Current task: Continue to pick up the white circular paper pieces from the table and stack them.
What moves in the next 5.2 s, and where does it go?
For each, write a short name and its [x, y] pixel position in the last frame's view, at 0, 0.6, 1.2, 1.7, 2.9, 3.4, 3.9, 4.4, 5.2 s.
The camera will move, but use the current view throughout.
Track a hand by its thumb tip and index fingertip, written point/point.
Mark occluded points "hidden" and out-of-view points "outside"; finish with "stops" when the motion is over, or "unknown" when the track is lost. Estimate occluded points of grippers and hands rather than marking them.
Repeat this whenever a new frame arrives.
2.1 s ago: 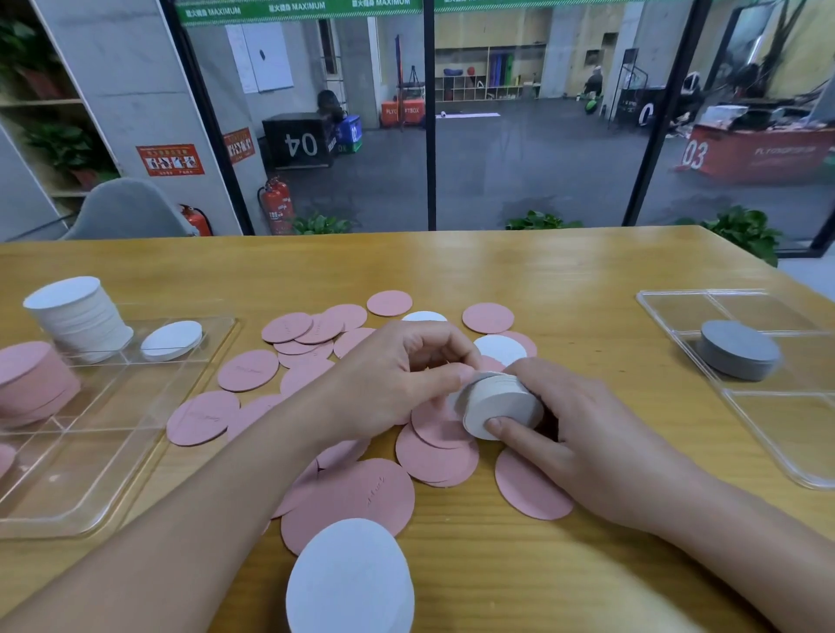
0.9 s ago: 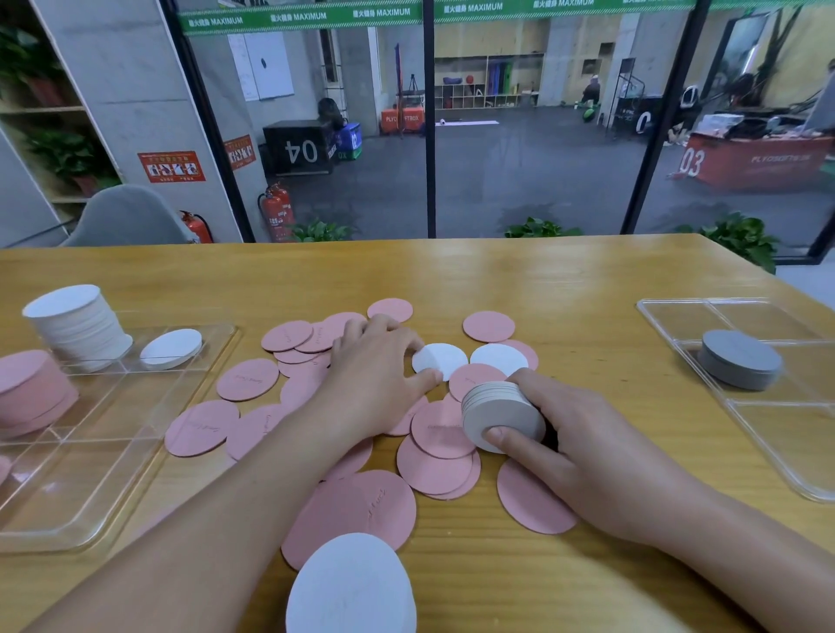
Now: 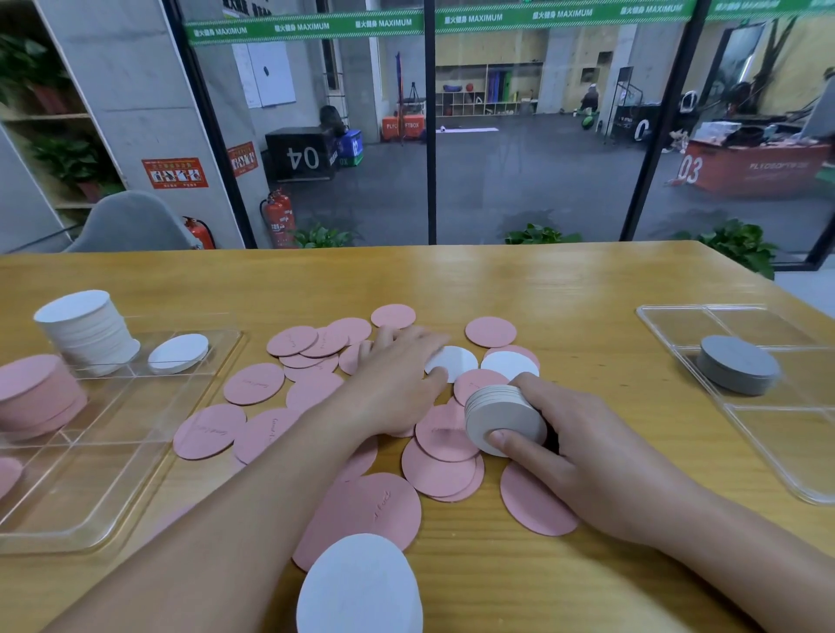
short stack of white paper circles: [502, 419] [506, 423] [527, 419] [526, 419] [519, 420] [518, 421] [517, 422] [506, 412] [486, 414]
white paper circle: [451, 364] [433, 361] [459, 372] [477, 400] hidden hidden hidden hidden hidden
white paper circle: [509, 367] [509, 367] [509, 367] [509, 367] [430, 363] [434, 343] [443, 392] [466, 410] hidden
left hand: [444, 364]/[451, 347] [416, 330]/[418, 334] [439, 349]/[433, 367] [458, 382]/[460, 381] [438, 363]/[424, 342] [423, 316]/[429, 321] [418, 382]/[426, 366] [446, 398]/[456, 400] [465, 418]/[472, 402]
right hand: [499, 436]/[531, 441] [503, 440]/[535, 446] [526, 434]/[541, 431] [523, 435]/[528, 426] [517, 437]/[552, 440] [517, 436]/[545, 440] [515, 435]/[541, 439] [501, 432]/[506, 403] [479, 435]/[499, 421]

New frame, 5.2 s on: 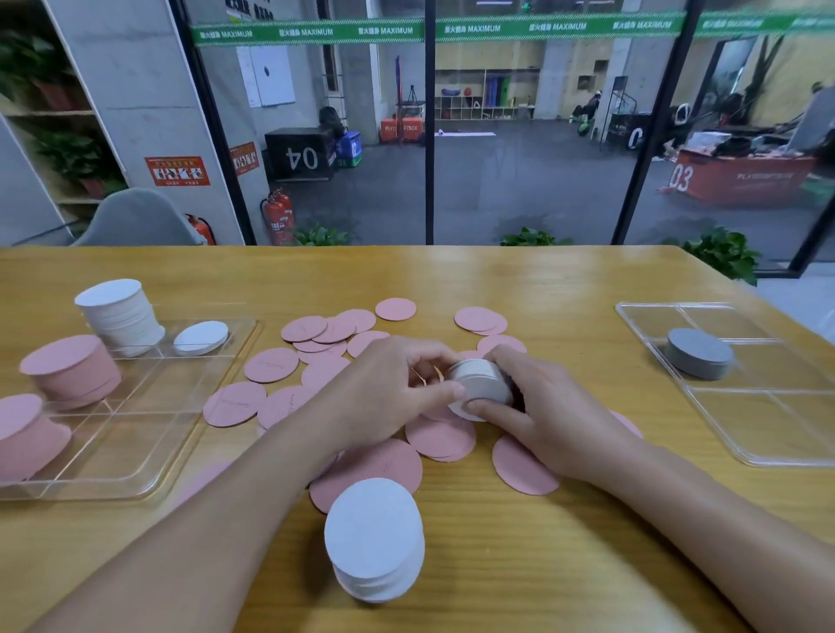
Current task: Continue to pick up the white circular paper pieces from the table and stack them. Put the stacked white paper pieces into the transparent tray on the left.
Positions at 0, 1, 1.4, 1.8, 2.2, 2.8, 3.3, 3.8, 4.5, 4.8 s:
short stack of white paper circles: [479, 388] [362, 511] [356, 520] [367, 573] [423, 574] [417, 582] [304, 407] [184, 295] [187, 304] [186, 305]
tall stack of white paper circles: [374, 539] [387, 554] [385, 560] [393, 501] [428, 500] [419, 505] [316, 368] [197, 323] [198, 330] [195, 330]
left hand: [461, 390]/[467, 377] [323, 487]/[325, 549] [310, 503]/[320, 554] [345, 572]/[344, 482] [422, 611]/[397, 470] [424, 626]/[416, 506] [281, 419]/[283, 358] [145, 306]/[167, 342] [186, 338]/[166, 343] [185, 334]/[202, 320]
right hand: [472, 406]/[490, 393] [368, 513]/[415, 558] [330, 574]/[383, 549] outside/[388, 501] outside/[422, 500] [452, 618]/[445, 492] [321, 424]/[323, 395] [177, 285]/[214, 306] [198, 293]/[222, 321] [216, 274]/[246, 313]

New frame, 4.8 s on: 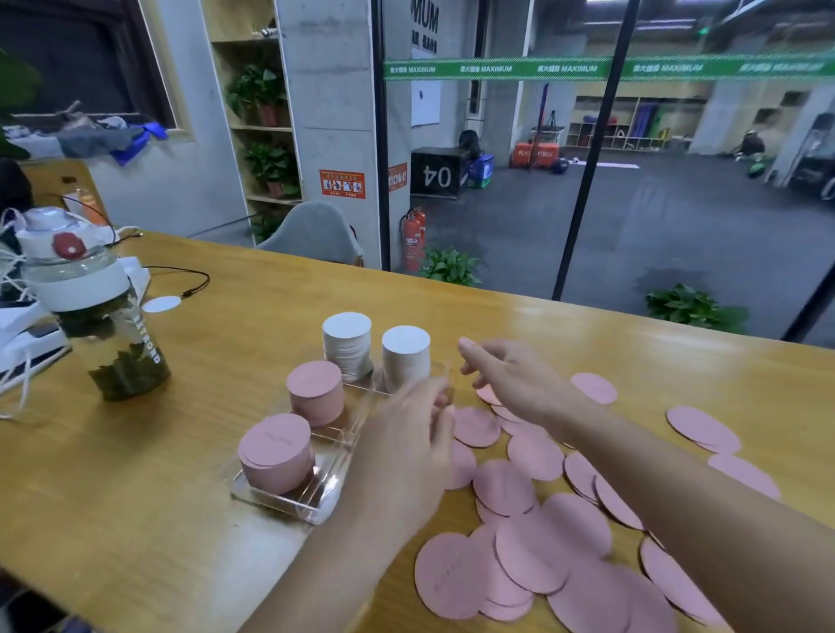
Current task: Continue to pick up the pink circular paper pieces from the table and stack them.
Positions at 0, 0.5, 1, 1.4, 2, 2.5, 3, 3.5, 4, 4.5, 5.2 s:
stack of pink paper circles: hidden hidden hidden [729, 548] [738, 549] [731, 546] [746, 552] [759, 554] [746, 558] [734, 564] [739, 564]
pink paper circle: hidden hidden hidden [637, 516] [636, 510] [678, 530] hidden hidden hidden hidden hidden
pink paper circle: hidden hidden [699, 589] [699, 589] [699, 589] [699, 589] [703, 590] [687, 505] [728, 555] hidden hidden
pink paper circle: hidden hidden hidden hidden hidden hidden hidden hidden hidden [579, 523] [632, 505]
left hand: [444, 402]/[456, 389] [604, 540]/[559, 496] [652, 492]/[614, 450] [631, 464]/[630, 457] [660, 532]/[648, 496] [672, 505]/[691, 520] [690, 616]/[692, 558] [653, 491]/[648, 491] [680, 525]/[708, 533] [585, 541]/[589, 494] [610, 480]/[617, 484]
right hand: [462, 339]/[468, 374] [780, 618]/[810, 537] [719, 554]/[743, 485] [725, 555]/[726, 479] [739, 577]/[769, 540] [738, 559]/[729, 534] [753, 569]/[811, 596] [767, 570]/[796, 591] [753, 578]/[743, 548] [743, 579]/[769, 593] [744, 581]/[785, 603]

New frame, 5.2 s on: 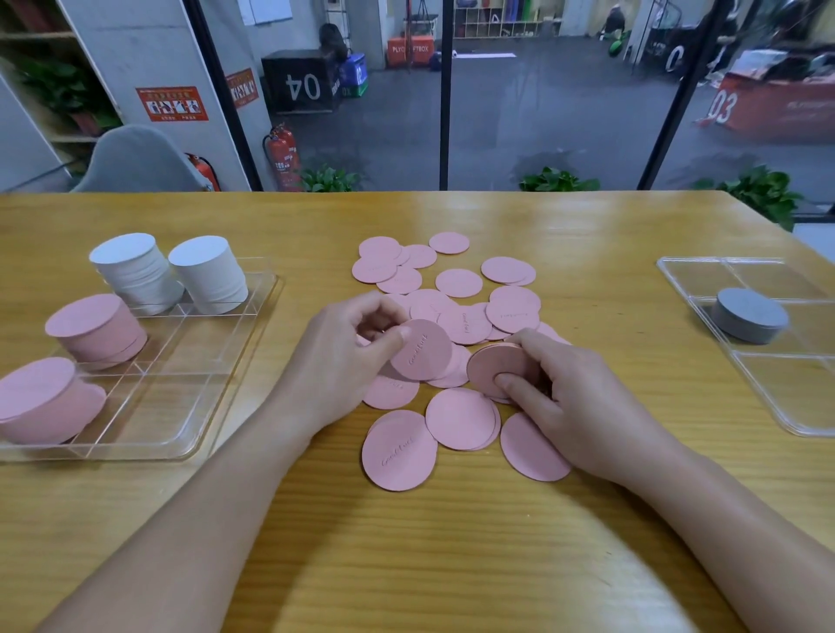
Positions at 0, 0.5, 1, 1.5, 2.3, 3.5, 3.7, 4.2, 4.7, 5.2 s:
pink paper circle: [420, 350] [463, 373] hidden hidden hidden hidden hidden hidden hidden hidden
pink paper circle: [461, 418] [461, 418] [461, 418] [461, 418] [462, 418] [434, 350] [445, 359] hidden hidden hidden
pink paper circle: hidden hidden hidden hidden hidden [466, 419] [466, 419] [466, 419] [463, 416] [437, 377]
left hand: [402, 334]/[404, 335] [428, 360]/[461, 359] [439, 370]/[419, 335] [414, 343]/[409, 332] [463, 418]/[455, 384] [416, 347]/[424, 328] [423, 346]/[432, 344] [442, 358]/[462, 357] [471, 440]/[472, 392] [433, 373]/[437, 354]
right hand: [506, 383]/[529, 388] [499, 387]/[499, 388] [498, 388]/[521, 395] [501, 387]/[521, 396] [509, 378]/[530, 386] [510, 376]/[538, 386] [506, 378]/[536, 387] [500, 385]/[511, 389] [509, 378]/[540, 389] [510, 376]/[541, 388]

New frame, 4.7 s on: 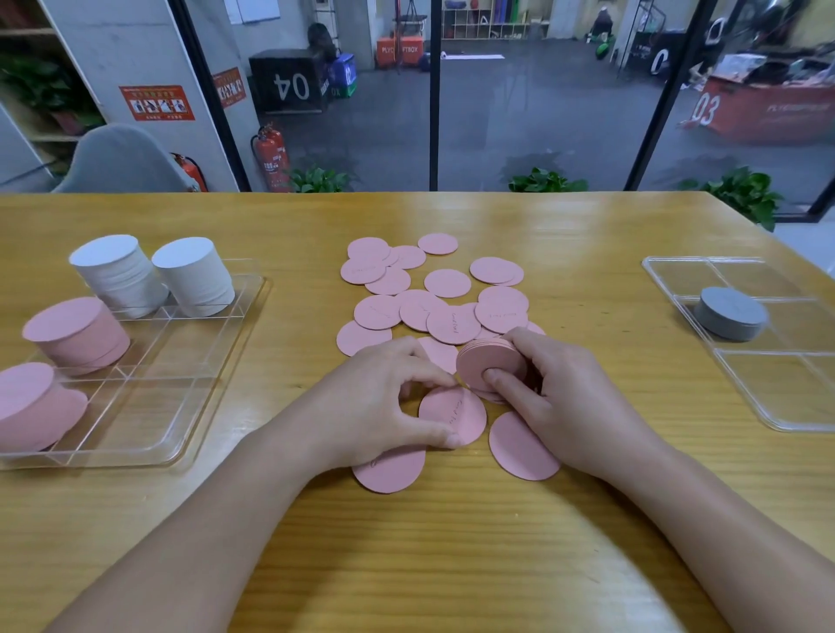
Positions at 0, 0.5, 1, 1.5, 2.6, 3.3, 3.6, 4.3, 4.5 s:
stack of pink paper circles: [491, 365] [493, 367] [487, 367] [470, 372] [471, 514] stops
pink paper circle: [453, 416] [427, 378] [441, 367] hidden hidden hidden hidden hidden hidden
pink paper circle: [389, 461] [389, 461] [389, 461] [389, 461] [406, 442] [414, 424] stops
pink paper circle: [524, 446] [524, 446] [524, 446] [524, 446] [527, 448] [540, 405] [519, 362] [502, 372] [499, 374]
pink paper circle: hidden hidden hidden hidden hidden [430, 375] [424, 353] [450, 362] [462, 373]
left hand: [461, 440]/[461, 393] [423, 374]/[426, 355] [422, 357]/[431, 363] [438, 376]/[451, 374] [410, 437]/[412, 407] [422, 353]/[427, 347] [415, 331]/[418, 342] [430, 348]/[433, 358] [444, 360]/[455, 363]
right hand: [498, 378]/[529, 388] [499, 376]/[529, 387] [493, 378]/[505, 379] [481, 380]/[480, 374] [524, 463]/[521, 421] [526, 395]/[534, 382] [515, 340]/[520, 348] [515, 390]/[521, 361] [514, 384]/[505, 336]

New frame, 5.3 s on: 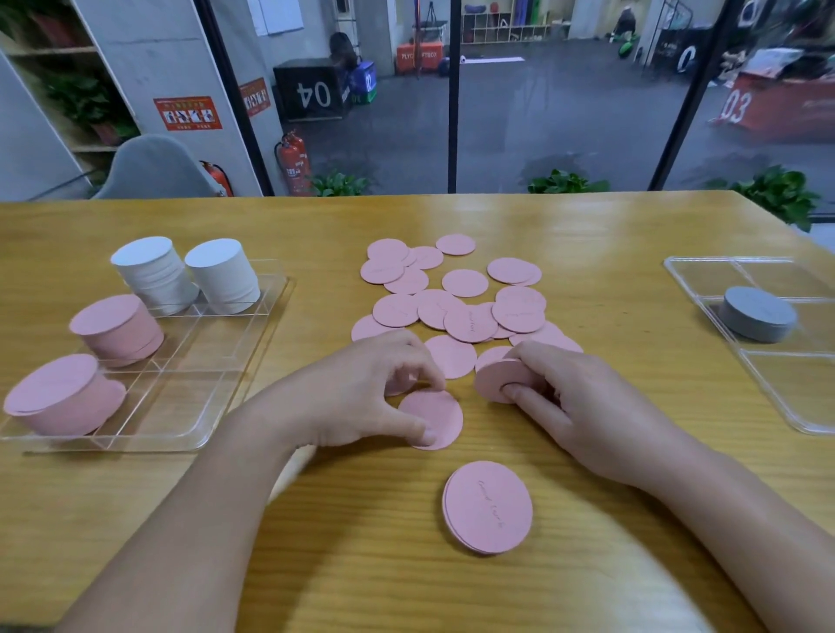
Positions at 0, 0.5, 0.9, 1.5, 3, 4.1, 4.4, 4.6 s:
pink paper circle: [431, 419] [433, 354] [452, 369] hidden hidden hidden hidden hidden
pink paper circle: [449, 356] [449, 356] [449, 356] [449, 356] [453, 359] [439, 338] [443, 355] [454, 371]
left hand: [430, 438]/[440, 395] [419, 322]/[417, 345] [435, 353]/[440, 347] [408, 365]/[416, 337] [439, 354]/[458, 350] [410, 317]/[418, 333] [428, 347]/[431, 320] [438, 354]/[452, 346]
right hand: [514, 393]/[529, 395] [519, 390]/[521, 387] [517, 384]/[525, 382] [505, 397]/[510, 395] [505, 395]/[513, 398] [507, 394]/[516, 399] [508, 395]/[520, 401] [510, 384]/[524, 386]

